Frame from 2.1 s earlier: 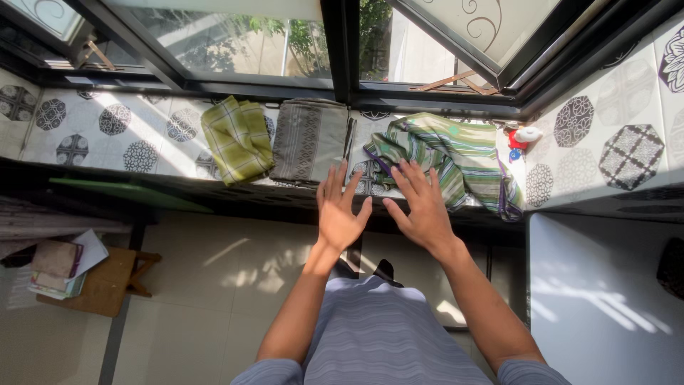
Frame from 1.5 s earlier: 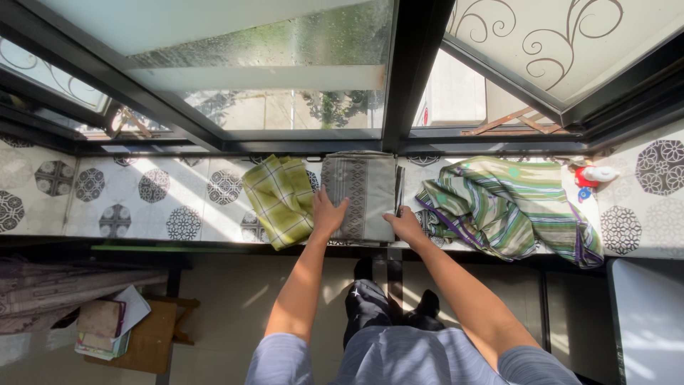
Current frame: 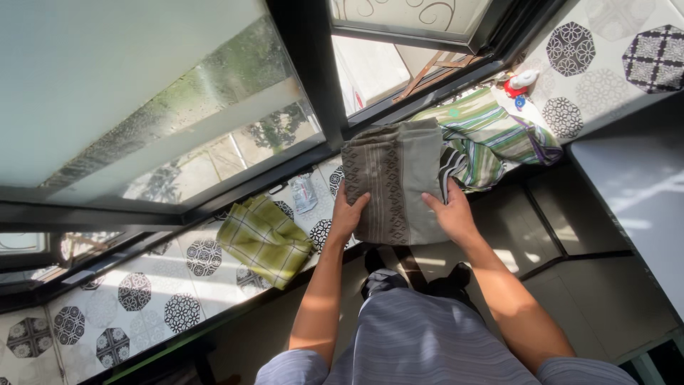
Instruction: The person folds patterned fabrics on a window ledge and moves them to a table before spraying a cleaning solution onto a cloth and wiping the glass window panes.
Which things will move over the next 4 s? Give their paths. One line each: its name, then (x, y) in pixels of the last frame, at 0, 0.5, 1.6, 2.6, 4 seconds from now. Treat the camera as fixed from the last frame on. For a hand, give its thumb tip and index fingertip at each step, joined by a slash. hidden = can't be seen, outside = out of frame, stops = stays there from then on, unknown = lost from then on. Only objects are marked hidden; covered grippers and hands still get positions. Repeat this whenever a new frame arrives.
grey patterned folded fabric: (395, 182) (575, 208) outside outside outside
left hand: (367, 195)/(351, 176) (551, 208)/(541, 185) outside outside (486, 158)/(455, 141)
right hand: (424, 194)/(429, 175) (648, 242)/(663, 218) outside outside (507, 149)/(509, 142)

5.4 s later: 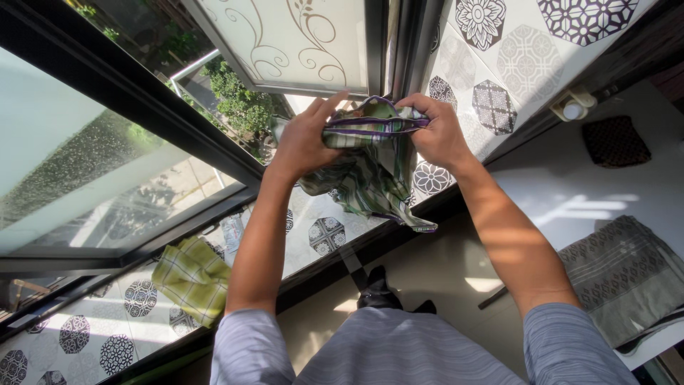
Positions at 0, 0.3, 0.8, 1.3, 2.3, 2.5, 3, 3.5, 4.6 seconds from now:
green striped patterned fabric: (366, 155) (376, 156) (356, 143) (322, 154) (318, 223) (321, 224) (310, 227) (340, 219) (350, 184)
left hand: (339, 147)/(343, 96) (338, 136)/(343, 119) (323, 128)/(328, 114) (274, 138)/(275, 132) (287, 247)/(266, 247) (287, 247)/(271, 245) (347, 205)/(354, 183) (316, 235)/(308, 229) (290, 166)/(286, 162)
right hand: (407, 123)/(396, 113) (383, 146)/(399, 105) (377, 191)/(402, 170) (410, 147)/(400, 143) (320, 227)/(318, 210) (348, 195)/(356, 163) (364, 208)/(354, 197) (398, 184)/(389, 184) (411, 117)/(413, 115)

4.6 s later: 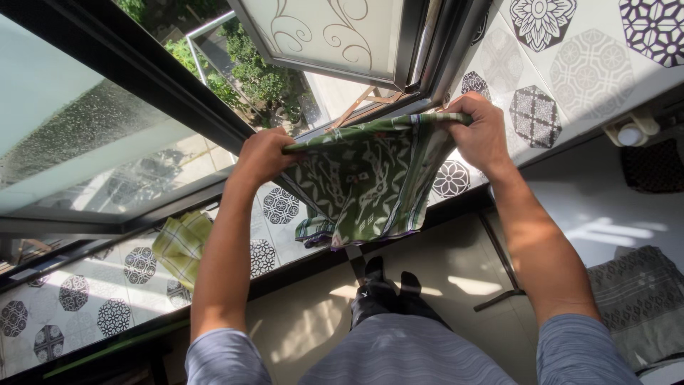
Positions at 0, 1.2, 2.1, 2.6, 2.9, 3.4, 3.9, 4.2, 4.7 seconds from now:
green striped patterned fabric: (363, 180) (372, 196) (358, 182) (363, 154) (361, 123) (361, 178) (396, 181) stops
left hand: (302, 158)/(299, 153) (307, 189)/(303, 186) (368, 241)/(359, 208) (388, 216)/(367, 177) (383, 216)/(380, 188) (343, 224)/(336, 212) (402, 203)/(402, 183) (381, 186)/(372, 167) (379, 235)/(377, 210)
right hand: (443, 119)/(446, 117) (424, 161)/(427, 159) (417, 191)/(444, 189) (396, 160)/(395, 150) (338, 171)/(331, 154) (324, 219)/(327, 211) (427, 199)/(438, 198) (420, 209)/(414, 210) (424, 194)/(415, 195)

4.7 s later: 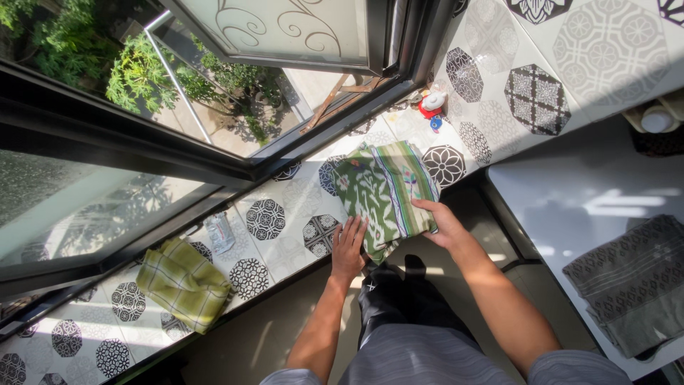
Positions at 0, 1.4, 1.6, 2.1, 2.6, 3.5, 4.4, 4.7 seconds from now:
green striped patterned fabric: (385, 195) outside outside (647, 277) (641, 282) (652, 277) stops
left hand: (371, 248)/(366, 223) outside outside outside/(662, 257) (678, 286)/outside (645, 263)/(677, 237) (271, 376)/(247, 369) outside
right hand: (416, 200)/(406, 200) outside outside outside outside outside (290, 353)/(272, 333) (233, 368)/(214, 348)

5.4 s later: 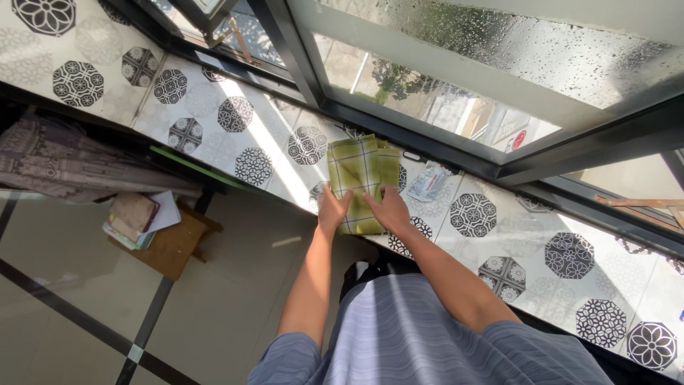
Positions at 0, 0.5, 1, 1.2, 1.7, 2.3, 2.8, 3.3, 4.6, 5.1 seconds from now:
yellow-green plaid fabric: (364, 182) (365, 190) (393, 205) (435, 231) outside outside outside outside outside outside
left hand: (353, 193)/(329, 182) (347, 188)/(347, 184) (371, 198)/(381, 201) (418, 220)/(431, 228) outside outside outside outside outside outside/(675, 366)
right hand: (367, 195)/(384, 189) (376, 188)/(401, 187) (417, 219)/(421, 213) (475, 269)/(485, 259) outside outside outside outside outside outside

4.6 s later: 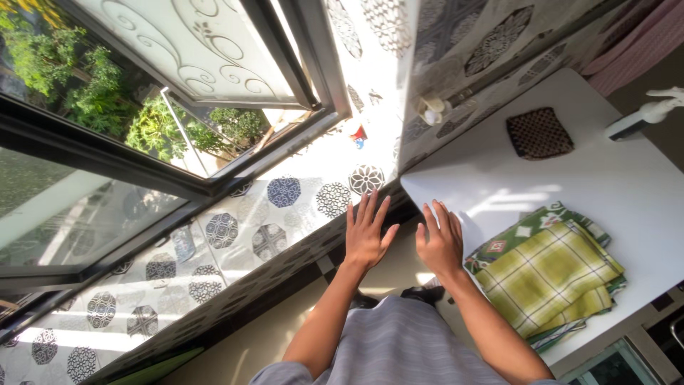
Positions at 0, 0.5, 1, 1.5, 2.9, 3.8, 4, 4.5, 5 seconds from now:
red and white figurine: (358, 134) (358, 134) (351, 125) (358, 126) (458, 186) (491, 141) (490, 139) (476, 127) hidden
small blue figurine: (360, 143) (360, 143) (357, 138) (363, 138) (470, 205) (494, 156) (497, 155) (487, 141) hidden
left hand: (397, 227)/(387, 197) (323, 217)/(316, 199) (342, 133)/(332, 111) (350, 127)/(350, 111) (461, 190)/(466, 170) (499, 145)/(479, 128) (498, 145)/(478, 125) (429, 170)/(431, 149) (336, 137)/(332, 120)
right hand: (421, 225)/(427, 205) (341, 204)/(350, 188) (346, 146)/(353, 132) (354, 142)/(355, 135) (472, 210)/(475, 205) (488, 157)/(496, 153) (489, 160)/(500, 155) (440, 170)/(449, 160) (344, 149)/(349, 138)

